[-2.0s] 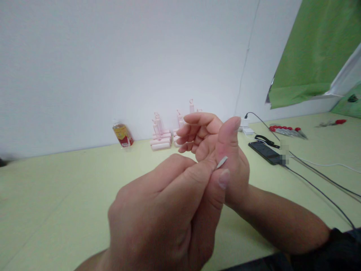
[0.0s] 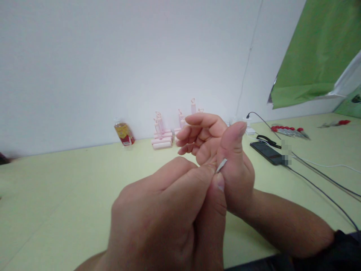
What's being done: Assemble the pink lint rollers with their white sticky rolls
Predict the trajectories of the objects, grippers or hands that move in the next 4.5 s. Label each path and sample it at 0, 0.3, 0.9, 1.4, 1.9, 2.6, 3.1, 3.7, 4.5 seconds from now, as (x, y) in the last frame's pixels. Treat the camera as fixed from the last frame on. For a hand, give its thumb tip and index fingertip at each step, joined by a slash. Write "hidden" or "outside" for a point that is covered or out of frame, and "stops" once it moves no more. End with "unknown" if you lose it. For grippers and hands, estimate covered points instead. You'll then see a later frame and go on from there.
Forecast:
left hand: (213, 181)/(217, 201) (212, 181)/(216, 202) (213, 182)/(215, 206) (213, 182)/(216, 203) (212, 183)/(213, 213) (216, 182)/(207, 214) (214, 186)/(212, 217) (216, 181)/(211, 213) (216, 182)/(210, 210)
right hand: (233, 121)/(187, 122) (233, 121)/(189, 122) (233, 122)/(188, 121) (233, 124)/(190, 121) (227, 122)/(172, 131) (227, 114)/(162, 134) (204, 128)/(165, 135) (185, 141)/(162, 139) (185, 146)/(162, 140)

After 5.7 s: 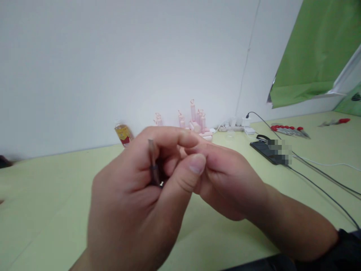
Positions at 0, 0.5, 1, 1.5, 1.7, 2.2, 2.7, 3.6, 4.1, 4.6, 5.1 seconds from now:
small metal hand tool: (154, 167) (172, 158) (153, 162) (203, 107) (239, 124) (238, 138) (237, 139) stops
pink lint roller: (193, 119) (193, 119) (193, 119) (193, 119) (193, 119) (193, 119) (193, 119) (169, 146) (162, 154) (174, 167) (174, 171)
left hand: (200, 165)/(201, 141) (216, 167)/(209, 144) (151, 116)/(164, 114) (167, 120)/(161, 116) (174, 125)/(168, 117) (174, 136)/(173, 135) (167, 137)/(166, 137) (154, 138)/(153, 133) (168, 155)/(167, 143) (171, 155)/(171, 156) (174, 142)/(173, 139)
right hand: (182, 149)/(174, 153) (173, 145)/(164, 143) (163, 152)/(161, 132) (209, 120)/(208, 115) (237, 125)/(240, 123) (237, 139)/(241, 138) (193, 111)/(198, 107) unknown

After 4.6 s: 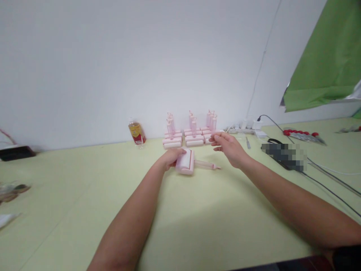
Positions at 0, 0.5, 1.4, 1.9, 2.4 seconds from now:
pink lint roller: (193, 163) (201, 164) stops
left hand: (187, 153)/(185, 154) (195, 139)/(193, 137) (256, 178)/(274, 169) (250, 175)/(269, 166) (256, 185)/(266, 176)
right hand: (214, 136)/(212, 139) (223, 125)/(212, 131) (221, 161)/(204, 153) (229, 163)/(197, 158) unknown

